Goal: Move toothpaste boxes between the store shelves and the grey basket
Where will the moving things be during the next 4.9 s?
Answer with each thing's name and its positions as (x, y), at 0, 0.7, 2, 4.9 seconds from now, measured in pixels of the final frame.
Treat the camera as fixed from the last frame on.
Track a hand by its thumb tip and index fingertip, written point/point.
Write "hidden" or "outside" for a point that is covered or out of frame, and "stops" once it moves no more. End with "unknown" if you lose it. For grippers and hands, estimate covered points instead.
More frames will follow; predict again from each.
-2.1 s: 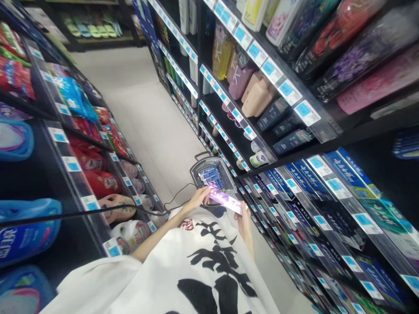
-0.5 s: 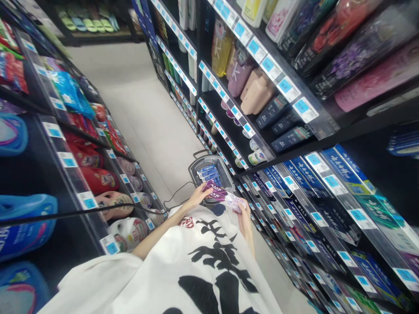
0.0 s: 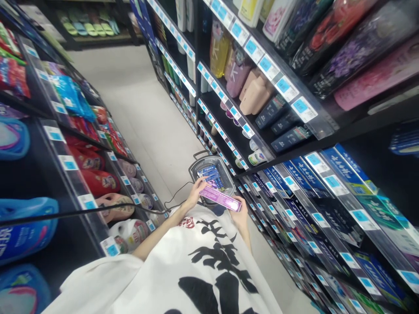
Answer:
purple and white toothpaste box: (221, 198) (220, 197) (221, 194) (323, 279)
left hand: (206, 183)/(208, 177) (205, 181)/(208, 181) (209, 188)/(209, 181) (322, 271)/(314, 250)
right hand: (229, 207)/(235, 197) (229, 207)/(233, 198) (230, 207)/(240, 196) (336, 296)/(315, 287)

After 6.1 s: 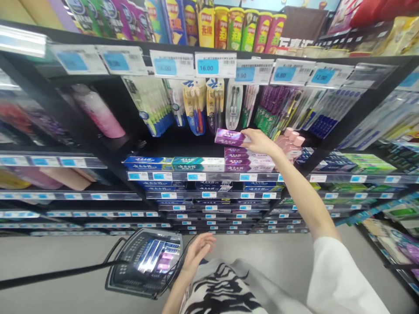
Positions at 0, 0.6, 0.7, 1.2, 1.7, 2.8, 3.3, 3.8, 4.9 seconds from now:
purple and white toothpaste box: (237, 138) (244, 146) stops
blue toothpaste box: hidden hidden hidden hidden hidden hidden hidden (117, 263) (149, 257)
left hand: (209, 244)/(211, 235) (205, 240)/(209, 233) (207, 239)/(211, 232) (207, 241)/(213, 234) (207, 243)/(213, 237) (189, 287)/(188, 286) outside/(136, 309) (156, 297)/(160, 293) (161, 301)/(161, 289)
right hand: (241, 146)/(238, 135) (245, 147)/(240, 143) (243, 146)/(237, 142) (241, 148)/(237, 146) (241, 150)/(237, 146) (180, 267)/(179, 270) (156, 277)/(163, 280) (131, 286)/(128, 288) (150, 263)/(148, 264)

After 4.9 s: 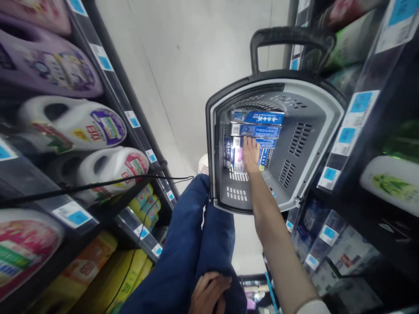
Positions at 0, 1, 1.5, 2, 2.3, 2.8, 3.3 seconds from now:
left hand: (216, 290)/(230, 286) outside unknown
right hand: (245, 145)/(243, 136) outside unknown

